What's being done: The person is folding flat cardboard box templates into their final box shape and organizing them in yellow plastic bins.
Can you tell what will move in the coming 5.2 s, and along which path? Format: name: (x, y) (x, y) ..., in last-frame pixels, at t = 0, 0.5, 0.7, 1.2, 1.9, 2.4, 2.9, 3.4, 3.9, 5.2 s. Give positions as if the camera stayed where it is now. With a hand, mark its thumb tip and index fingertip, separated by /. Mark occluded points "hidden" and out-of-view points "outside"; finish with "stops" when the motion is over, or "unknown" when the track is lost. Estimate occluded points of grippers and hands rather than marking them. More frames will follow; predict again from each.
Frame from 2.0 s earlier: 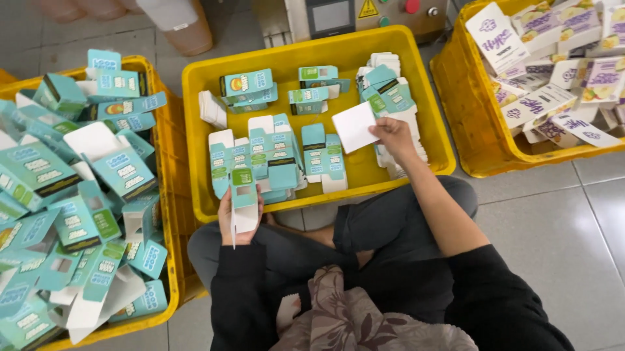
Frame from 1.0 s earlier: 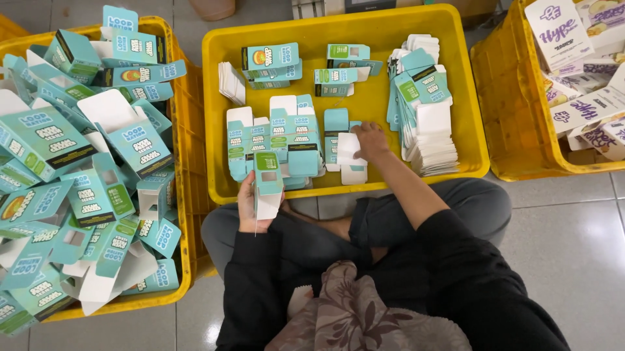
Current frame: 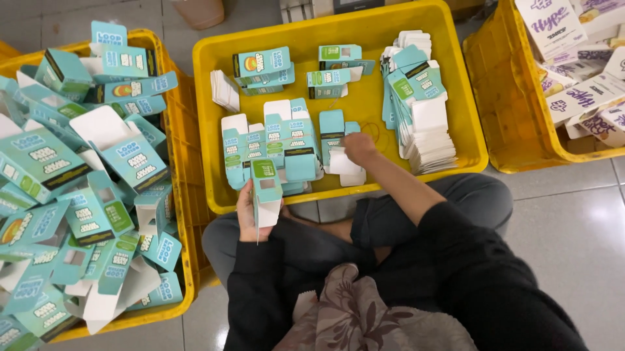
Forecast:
teal cardboard box: (266, 187) (266, 187) (268, 186) (266, 185) (263, 186) (265, 185) (275, 179) (287, 169) (309, 180) (299, 175)
white cardboard insert: (342, 159) (353, 138) (358, 123) (343, 146) (342, 139) (339, 142) (351, 130) (329, 204) (331, 207) (302, 193)
left hand: (248, 176)/(264, 178) (249, 176)/(265, 177) (251, 176)/(266, 178) (250, 176)/(265, 176) (247, 172)/(263, 175) (247, 172)/(264, 175) (267, 180)/(286, 177) (275, 176)/(291, 172) (289, 178)/(308, 174) (285, 176)/(309, 178)
right hand: (348, 149)/(352, 148) (364, 124)/(365, 122) (373, 125)/(382, 105) (355, 144)/(351, 132) (348, 131)/(350, 125) (350, 147)/(348, 147) (363, 133)/(363, 125) (328, 223)/(333, 185) (354, 201)/(321, 210) (316, 199)/(307, 203)

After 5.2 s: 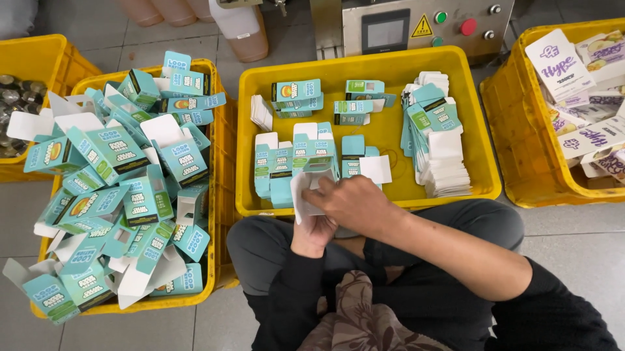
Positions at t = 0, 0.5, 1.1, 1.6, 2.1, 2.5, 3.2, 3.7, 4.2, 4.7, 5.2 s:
teal cardboard box: (315, 181) (315, 182) (315, 180) (315, 179) (338, 189) (396, 155) (327, 118) stops
white cardboard insert: (375, 170) (375, 170) (375, 170) (375, 170) (375, 170) (375, 170) (384, 167) (389, 171) (388, 170) (439, 129) (457, 139)
left hand: (301, 176)/(323, 180) (302, 179)/(321, 183) (300, 174)/(321, 179) (295, 173)/(315, 175) (314, 191)/(337, 199) (388, 258)/(381, 256) (385, 247)/(379, 255) stops
right hand: (326, 192)/(318, 195) (329, 187)/(320, 192) (332, 186)/(314, 183) (323, 185)/(315, 181) (351, 211)/(348, 206) (399, 148)/(410, 152) (384, 168)/(400, 163) (390, 174)/(409, 161) (386, 176)/(388, 151) (450, 128)/(450, 120) (361, 174)/(385, 166)

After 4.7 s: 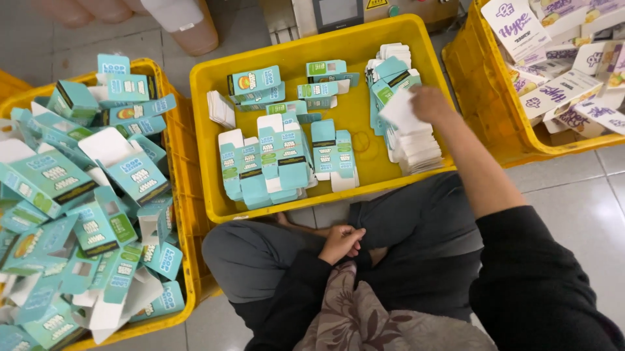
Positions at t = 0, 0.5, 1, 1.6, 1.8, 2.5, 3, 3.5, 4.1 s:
teal cardboard box: (334, 155) (334, 155) (350, 152) (329, 240) (309, 231) (322, 268) (355, 274) (348, 295) (361, 270)
white cardboard insert: (402, 110) (419, 119) stops
left hand: (364, 232)/(359, 241) (364, 230)/(360, 239) (365, 228)/(362, 234) (343, 204)/(322, 180) (313, 206)/(305, 186) (325, 241)/(312, 200) (331, 244)/(267, 202) (330, 233)/(299, 196) (373, 255)/(306, 197)
right hand: (415, 104)/(414, 96) (336, 162)/(358, 150) (359, 151)/(364, 147) (346, 226)/(337, 209) (413, 198)/(423, 171) (374, 212)/(371, 169) (348, 234)/(335, 178) (340, 225)/(346, 220) (340, 209)/(347, 199)

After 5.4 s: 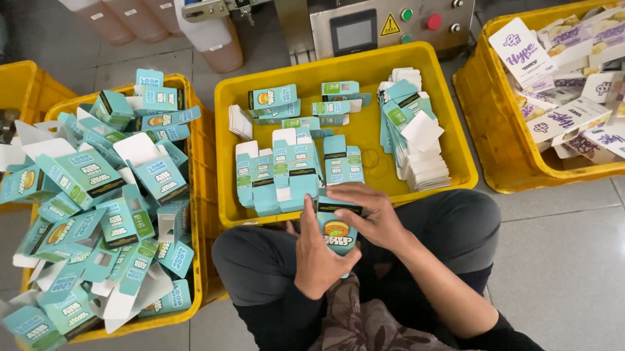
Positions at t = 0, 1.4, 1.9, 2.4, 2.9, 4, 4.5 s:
teal cardboard box: (338, 226) (261, 171) (258, 172) (261, 174) (264, 174) (269, 189) (266, 188)
white cardboard insert: (422, 132) (423, 131) (411, 131) (411, 135) (411, 134) (270, 192) (269, 188)
left hand: (356, 244)/(307, 198) (242, 178)/(269, 174) (241, 179)/(264, 175) (245, 180)/(267, 176) (249, 180)/(269, 179) (254, 186)/(272, 189) (255, 181)/(272, 185)
right hand: (336, 216)/(328, 194) (427, 125)/(419, 114) (424, 129)/(428, 124) (420, 130)/(418, 134) (409, 145)/(424, 129) (274, 201)/(267, 200) (277, 196)/(268, 196)

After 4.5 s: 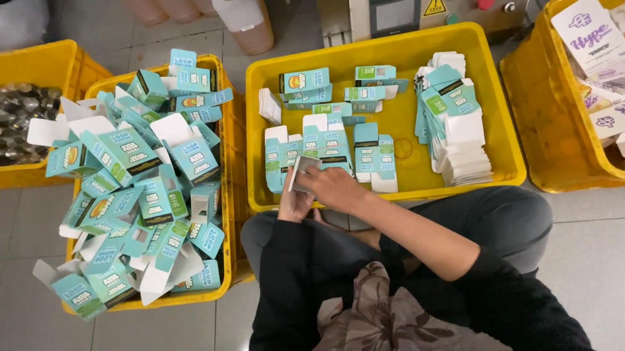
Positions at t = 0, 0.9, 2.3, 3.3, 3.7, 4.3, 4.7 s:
teal cardboard box: (304, 174) (295, 172) (286, 72) stops
teal cardboard box: (375, 157) (375, 157) (375, 157) (388, 148) (345, 176) (361, 195) (366, 214)
left hand: (288, 167)/(304, 171) (276, 168)/(299, 173) (274, 171)/(287, 172) (318, 171)/(310, 163) (362, 184)/(343, 155) (361, 186)/(316, 158) (357, 192)/(355, 178)
right hand: (313, 182)/(305, 182) (296, 203)/(293, 182) (378, 161)/(401, 152) (398, 142)/(404, 140) (357, 213)/(350, 188) (374, 188)/(376, 152) (377, 192)/(376, 180)

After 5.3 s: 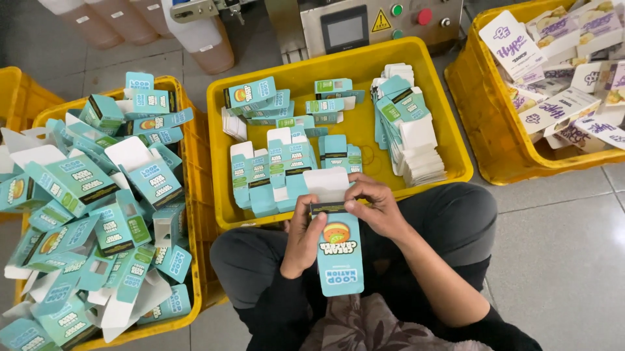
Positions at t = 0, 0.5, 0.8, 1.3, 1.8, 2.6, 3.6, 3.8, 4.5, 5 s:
teal cardboard box: (337, 234) (332, 220) (328, 206) (330, 209) (329, 208) (330, 201) (237, 187) (240, 188) (244, 188) (245, 186)
white cardboard insert: hidden hidden hidden hidden hidden (426, 122) (415, 125) (416, 116) (340, 160) (344, 159)
left hand: (321, 212)/(323, 207) (319, 206)/(295, 179) (354, 221)/(307, 182) (346, 225)/(314, 180) (345, 226)/(310, 180) (345, 215)/(310, 174) (217, 182)/(246, 169) (219, 183)/(249, 171) (223, 181)/(255, 174) (224, 181)/(256, 173)
right hand: (346, 203)/(349, 208) (344, 200)/(356, 188) (333, 200)/(355, 181) (338, 191)/(331, 181) (337, 193)/(328, 182) (328, 201)/(319, 180) (421, 118)/(422, 109) (423, 108)/(425, 101) (349, 158)/(349, 162) (351, 174)/(357, 160)

